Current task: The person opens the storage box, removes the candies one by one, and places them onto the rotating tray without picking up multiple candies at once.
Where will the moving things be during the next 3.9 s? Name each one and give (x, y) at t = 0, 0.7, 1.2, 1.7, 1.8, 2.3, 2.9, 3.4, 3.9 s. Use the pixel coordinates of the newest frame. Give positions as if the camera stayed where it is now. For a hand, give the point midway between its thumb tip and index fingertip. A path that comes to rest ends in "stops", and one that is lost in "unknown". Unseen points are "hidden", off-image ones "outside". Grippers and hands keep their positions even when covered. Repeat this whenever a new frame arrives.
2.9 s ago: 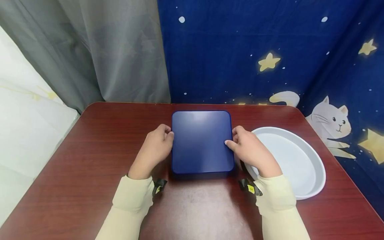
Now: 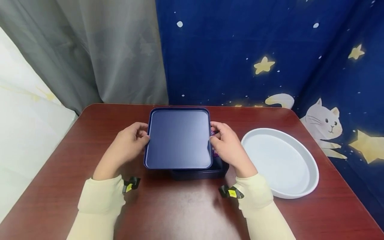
dark blue square lid: (179, 138) (121, 150) (119, 161) stops
dark blue square storage box: (204, 167) (204, 167) (204, 167) (204, 167) (204, 167) (204, 167) (201, 150) (202, 161) (204, 165)
left hand: (143, 131) (86, 147) (85, 158) (100, 147) (109, 143) (169, 130) (171, 133) (175, 140) (178, 138)
right hand: (206, 129) (143, 142) (133, 159) (136, 161) (142, 158) (194, 135) (212, 133) (204, 138) (200, 148)

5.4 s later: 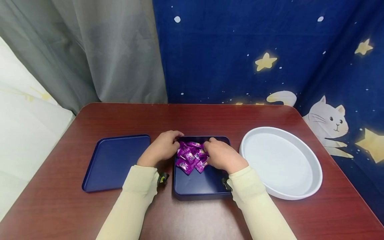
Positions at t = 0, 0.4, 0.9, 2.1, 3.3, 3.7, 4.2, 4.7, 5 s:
purple wrapped candy: hidden hidden hidden (246, 138) (263, 148) (267, 154) stops
right hand: (203, 157) (204, 154) (206, 152) (245, 141) (262, 153) (260, 150) (255, 141) (236, 140) (223, 144)

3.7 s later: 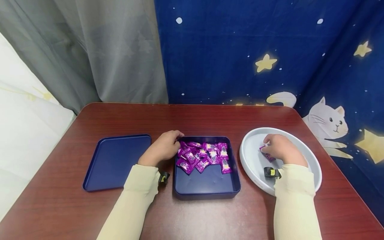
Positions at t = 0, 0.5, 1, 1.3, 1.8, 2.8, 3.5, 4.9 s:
purple wrapped candy: (202, 165) (202, 165) (202, 165) (202, 165) (202, 165) (202, 166) (203, 169) (211, 151)
right hand: (260, 149) (255, 141) (236, 139) (223, 143) (202, 153) (201, 167) (203, 168) (209, 152)

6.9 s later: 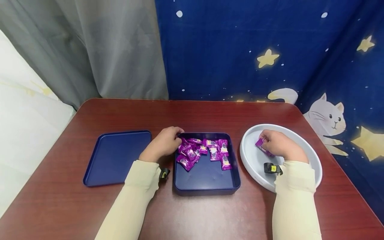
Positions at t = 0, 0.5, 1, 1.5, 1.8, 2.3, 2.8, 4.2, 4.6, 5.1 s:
right hand: (259, 145) (258, 145) (256, 139) (255, 134) (250, 132) (243, 133) (228, 136) (204, 150) (204, 153) (204, 161)

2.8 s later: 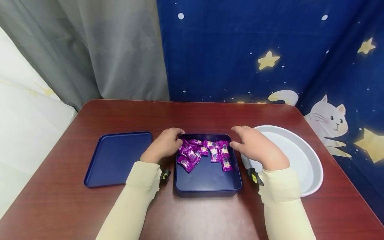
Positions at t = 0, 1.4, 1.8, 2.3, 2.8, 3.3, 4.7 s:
purple wrapped candy: (215, 155) (215, 155) (211, 153) hidden hidden hidden (207, 160)
right hand: (228, 137) (204, 151) (205, 154) (204, 162) (206, 164) (203, 162) (204, 161)

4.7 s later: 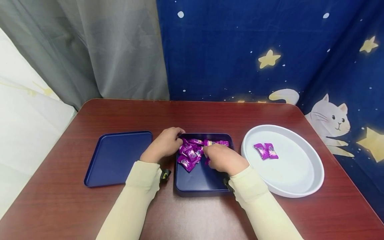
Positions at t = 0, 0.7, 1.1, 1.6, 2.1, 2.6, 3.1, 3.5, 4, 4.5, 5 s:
purple wrapped candy: (208, 161) (211, 153) (216, 148) (227, 145) (243, 140) (258, 141) (264, 142) (266, 141) (266, 141) (262, 137) (262, 137)
right hand: (205, 162) (206, 153) (211, 147) (224, 144) (239, 141) (255, 142) (262, 147) (262, 146) (263, 144) (262, 140) (259, 135)

